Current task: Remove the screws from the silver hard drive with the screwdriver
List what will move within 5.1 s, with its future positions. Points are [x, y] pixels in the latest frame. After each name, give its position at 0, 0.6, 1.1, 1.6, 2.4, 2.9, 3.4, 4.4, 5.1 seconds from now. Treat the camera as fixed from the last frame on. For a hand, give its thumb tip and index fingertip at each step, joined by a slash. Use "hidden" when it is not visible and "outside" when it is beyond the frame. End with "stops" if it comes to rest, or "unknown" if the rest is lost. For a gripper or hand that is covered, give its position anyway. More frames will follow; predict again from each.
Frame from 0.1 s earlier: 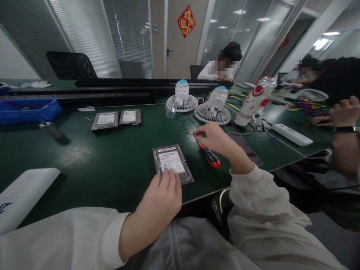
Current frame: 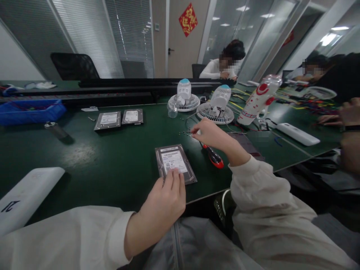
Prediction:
small metal screw: hidden hidden hidden hidden [191, 135] [188, 160] [196, 159] [192, 164] [192, 170]
left hand: [177, 189]/[182, 175] [175, 180]/[181, 168] stops
right hand: [193, 135]/[191, 135] [185, 133]/[184, 134] [185, 133]/[184, 133] [185, 134]/[184, 135] [189, 134]/[191, 138] [187, 162]/[189, 163] [195, 159]/[196, 161] [191, 164]/[193, 166] [191, 171]/[193, 173]

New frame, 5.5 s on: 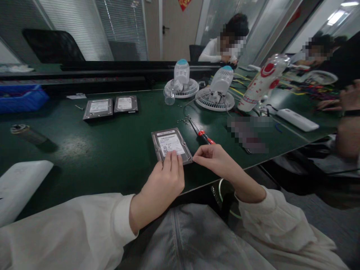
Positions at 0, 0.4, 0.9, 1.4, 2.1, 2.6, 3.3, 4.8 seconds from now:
red and black screwdriver: [205, 138] [205, 138] [205, 138] [206, 136] [248, 110] [262, 102] [249, 119] [217, 115]
left hand: [176, 170]/[181, 156] [176, 170]/[181, 156] [176, 170]/[181, 156] [191, 189]/[197, 173] [195, 192]/[196, 166] [191, 192]/[195, 167] [193, 191]/[196, 165] [193, 191]/[196, 164]
right hand: [191, 160]/[194, 161] [192, 160]/[195, 161] [190, 161]/[196, 160] [206, 143]/[215, 134] [249, 119]/[260, 118] [278, 98]/[296, 85] [273, 96]/[285, 64] [222, 107]/[227, 79]

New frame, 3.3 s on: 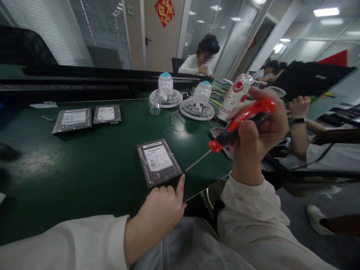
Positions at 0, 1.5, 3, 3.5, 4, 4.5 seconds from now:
red and black screwdriver: [227, 137] [201, 134] [201, 135] [199, 138] stops
right hand: [245, 118]/[251, 91] [204, 126]/[206, 102] [194, 128]/[192, 113] [199, 132]/[193, 115] [200, 131]/[197, 117] [200, 130]/[199, 118]

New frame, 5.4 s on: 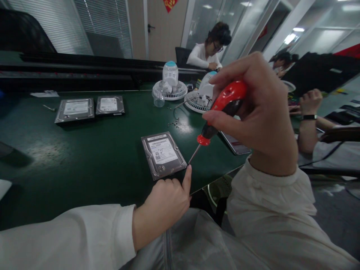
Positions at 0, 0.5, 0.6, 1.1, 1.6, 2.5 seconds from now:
right hand: [201, 118]/[210, 90] [212, 113]/[208, 87] [212, 110]/[209, 84] [220, 102]/[201, 86] [221, 105]/[198, 91] [208, 112]/[197, 80]

